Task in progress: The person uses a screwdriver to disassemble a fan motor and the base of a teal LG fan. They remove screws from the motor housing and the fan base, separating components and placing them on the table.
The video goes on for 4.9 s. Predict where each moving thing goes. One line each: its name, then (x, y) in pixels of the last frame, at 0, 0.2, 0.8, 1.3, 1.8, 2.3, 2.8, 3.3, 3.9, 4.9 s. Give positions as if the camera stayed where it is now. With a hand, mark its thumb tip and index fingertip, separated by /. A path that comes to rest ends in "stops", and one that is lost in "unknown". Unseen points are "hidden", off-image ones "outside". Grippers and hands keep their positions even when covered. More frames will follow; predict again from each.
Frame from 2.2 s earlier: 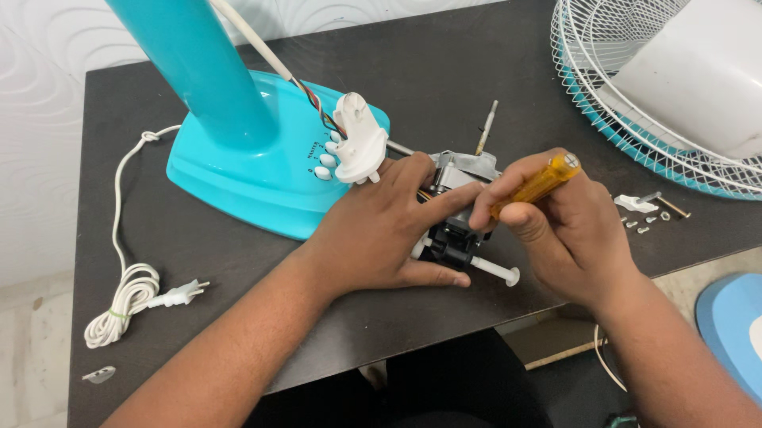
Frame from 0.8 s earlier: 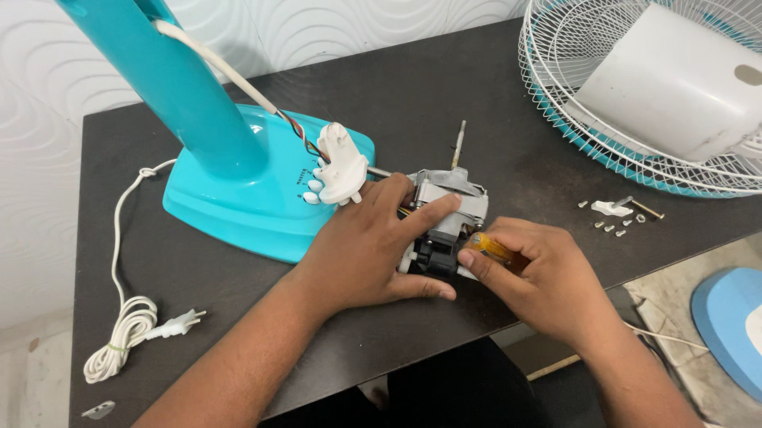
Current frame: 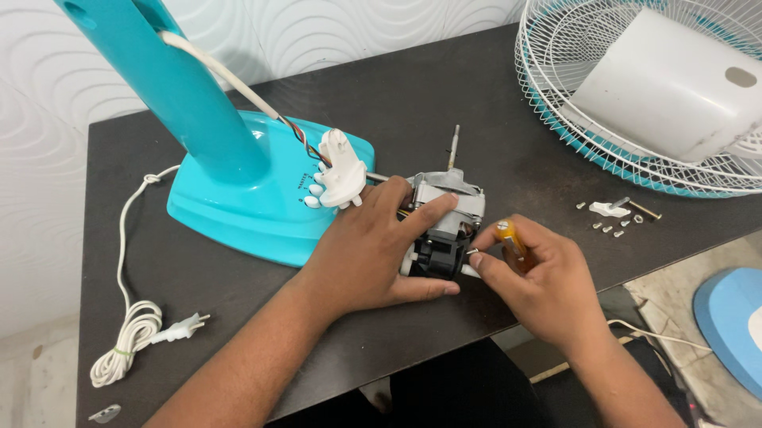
yellow-handled screwdriver: (511, 241) (536, 243) (709, 252) (735, 255) (693, 245) (679, 242) (704, 252) (574, 297) (540, 202) (517, 234)
grey fan motor: (445, 216) (442, 215) (444, 221) (444, 220) (449, 219) (447, 218) (449, 219) (446, 218) (451, 220) (454, 232)
small silver screw: (473, 251) (497, 247) (649, 221) (642, 223) (635, 225) (629, 227) (629, 227) (629, 227) (629, 227) hidden
left hand: (455, 292)/(450, 198) (451, 287)/(446, 194) (444, 288)/(449, 190) (444, 284)/(444, 188) (449, 284)/(451, 186) (444, 286)/(448, 185) (448, 287)/(453, 186) (443, 286)/(446, 186) (432, 274)/(435, 190) (417, 286)/(427, 241)
right hand: (475, 259)/(480, 257) (501, 254)/(506, 249) (655, 230)/(665, 218) (685, 235)/(707, 215) (651, 234)/(654, 230) (646, 235)/(649, 225) (668, 242)/(679, 228) (530, 273)/(540, 262) (508, 202)/(503, 212) (482, 247)/(489, 238)

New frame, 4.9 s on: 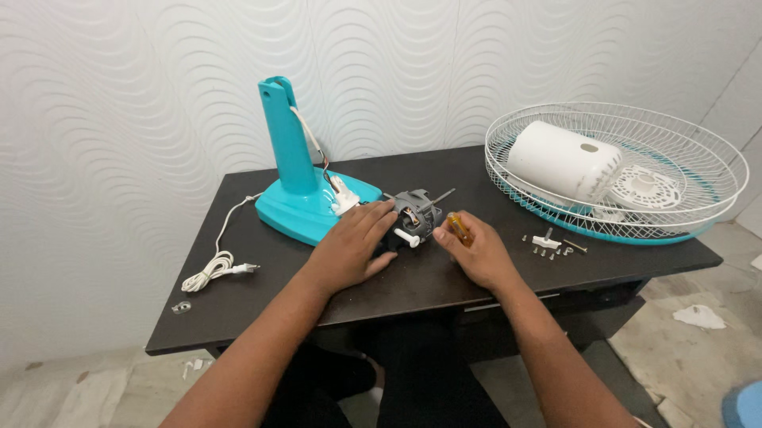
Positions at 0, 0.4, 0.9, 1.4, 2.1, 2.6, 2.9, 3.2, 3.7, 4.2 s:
yellow-handled screwdriver: (460, 229) (433, 250) (437, 259) (429, 253) (451, 236) (449, 232) (441, 235) stops
white knob shaft with black gearbox cover: (404, 237) (404, 237) (415, 237) (419, 238) (423, 227) (422, 241) (416, 244) stops
left hand: (391, 256)/(394, 214) (392, 257)/(396, 216) (399, 262)/(403, 218) (407, 267)/(407, 223) (408, 263)/(411, 222) (398, 249)/(409, 223) (396, 251)/(401, 227) (396, 251)/(403, 227) (401, 261)/(406, 239) (384, 258)/(384, 235)
right hand: (434, 232)/(445, 236) (409, 259)/(428, 226) (415, 250)/(426, 233) (411, 251)/(423, 233) (430, 232)/(430, 234) (426, 235)/(427, 237) (426, 243)/(424, 238) stops

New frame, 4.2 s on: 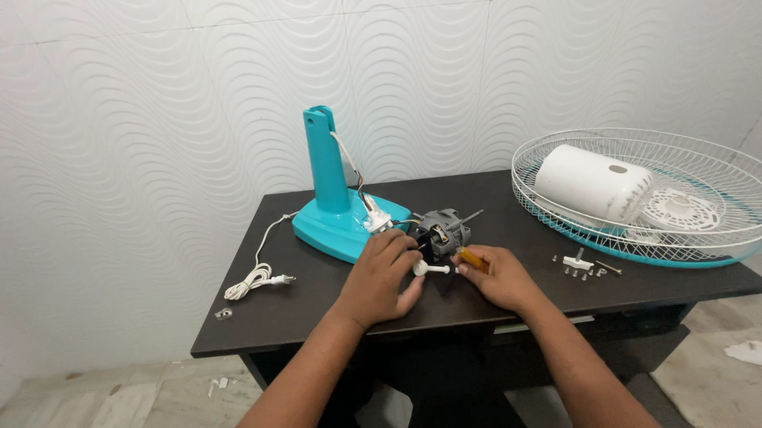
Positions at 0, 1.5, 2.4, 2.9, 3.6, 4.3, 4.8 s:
yellow-handled screwdriver: (473, 259) (494, 255) (504, 238) (483, 254) (490, 265) (485, 273) (488, 280)
small cream plastic gear: (420, 269) (455, 268) (499, 252) (513, 246) (533, 237) stops
left hand: (419, 279)/(420, 256) (458, 280)/(452, 257) (439, 275)/(428, 280) (432, 274)/(424, 281) (436, 280)/(428, 268) (442, 279)/(436, 277) (447, 285)/(431, 289)
right hand: (459, 268)/(455, 263) (462, 272)/(456, 264) (492, 255)/(511, 239) (494, 263)/(485, 249) (477, 274)/(478, 256) (465, 292)/(470, 279) (466, 302)/(472, 285)

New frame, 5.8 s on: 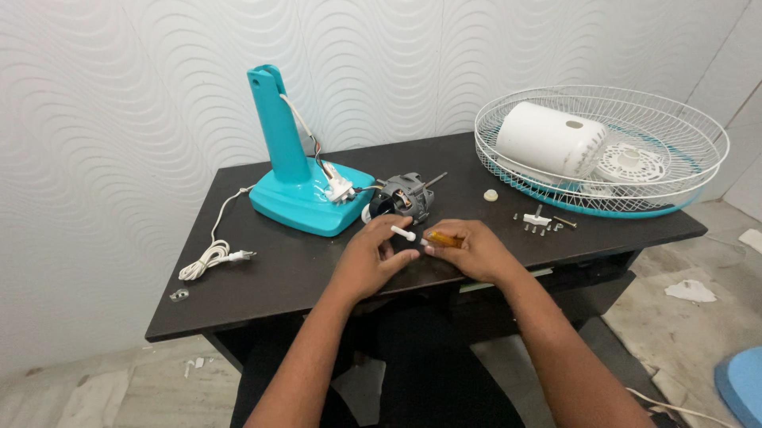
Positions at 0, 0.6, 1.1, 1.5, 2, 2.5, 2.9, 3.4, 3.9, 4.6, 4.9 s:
yellow-handled screwdriver: (445, 240) (445, 240) (448, 238) (448, 240) (450, 241) (508, 199) (484, 193) (494, 191) (475, 193) (407, 233) (372, 206)
grey fan motor: (404, 199) (404, 199) (404, 199) (404, 199) (404, 199) (404, 199) (404, 199) (404, 199) (404, 199) (404, 199) (392, 181)
white knob shaft with black gearbox cover: (411, 238) (411, 241) (406, 235) (405, 235) (408, 234) (475, 172) (469, 192) (475, 189) (473, 186) stops
left hand: (415, 257)/(411, 219) (418, 258)/(409, 228) (408, 247)/(401, 223) (411, 250)/(406, 226) (408, 246)/(403, 231) (412, 244)/(402, 226) (410, 246)/(404, 233) (401, 240)/(406, 235) (382, 248)/(398, 238) (336, 229)/(342, 220) (299, 155)/(262, 132)
right hand: (427, 251)/(423, 240) (425, 254)/(425, 243) (425, 253)/(429, 244) (426, 252)/(424, 244) (429, 250)/(432, 244) (471, 199)/(473, 201) (465, 193)/(474, 208) (470, 193)/(485, 201) (466, 197)/(467, 211) (391, 243)/(403, 190) (353, 220)/(369, 174)

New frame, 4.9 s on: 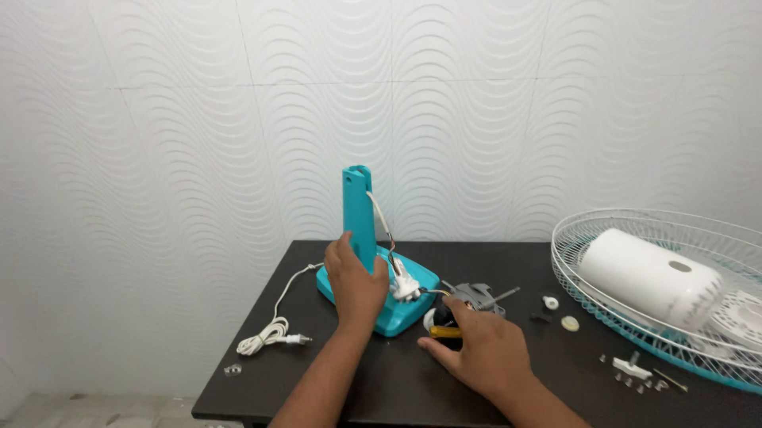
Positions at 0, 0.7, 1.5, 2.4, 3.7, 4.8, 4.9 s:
yellow-handled screwdriver: (446, 332) (506, 310) (450, 255) (449, 266) (465, 272) (468, 351) (470, 367)
teal fan base with column: (369, 271) (371, 291) (385, 302) (377, 312) (334, 301) (381, 275) (379, 279)
grey fan motor: (469, 306) (495, 285) (482, 275) (491, 270) (509, 291) (492, 291) (492, 291)
white plastic neck bracket: (405, 284) (443, 287) (432, 259) (427, 271) (441, 290) (447, 295) (447, 295)
left hand: (378, 261)/(349, 235) (380, 262)/(342, 239) (387, 265)/(348, 241) (380, 253)/(368, 266) (308, 259)/(313, 277) (352, 313)/(341, 314) (354, 314)/(343, 317)
right hand: (425, 342)/(447, 295) (492, 312)/(506, 290) (441, 260)/(448, 243) (434, 267)/(438, 275) (451, 266)/(457, 276) (444, 355)/(450, 343) (446, 358)/(445, 354)

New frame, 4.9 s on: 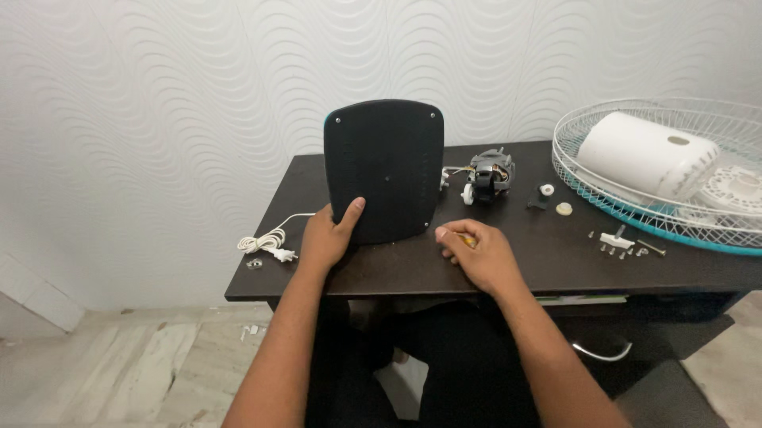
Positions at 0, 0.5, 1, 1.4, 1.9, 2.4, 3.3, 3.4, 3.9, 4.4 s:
yellow-handled screwdriver: (466, 239) (459, 246) (455, 238) (449, 241) (456, 244) (459, 243) (464, 252) stops
left hand: (361, 197)/(352, 205) (366, 202)/(354, 209) (370, 204)/(353, 199) (370, 205)/(352, 197) (370, 205)/(354, 199) (376, 228)/(369, 220) (366, 229)/(361, 202) stops
right hand: (444, 232)/(444, 231) (459, 237)/(456, 242) (469, 238)/(456, 235) (467, 241)/(451, 237) (462, 243)/(459, 238) (456, 236)/(456, 244) (454, 249)/(458, 242) (455, 256)/(452, 246) (453, 251)/(459, 253) (453, 248)/(458, 249)

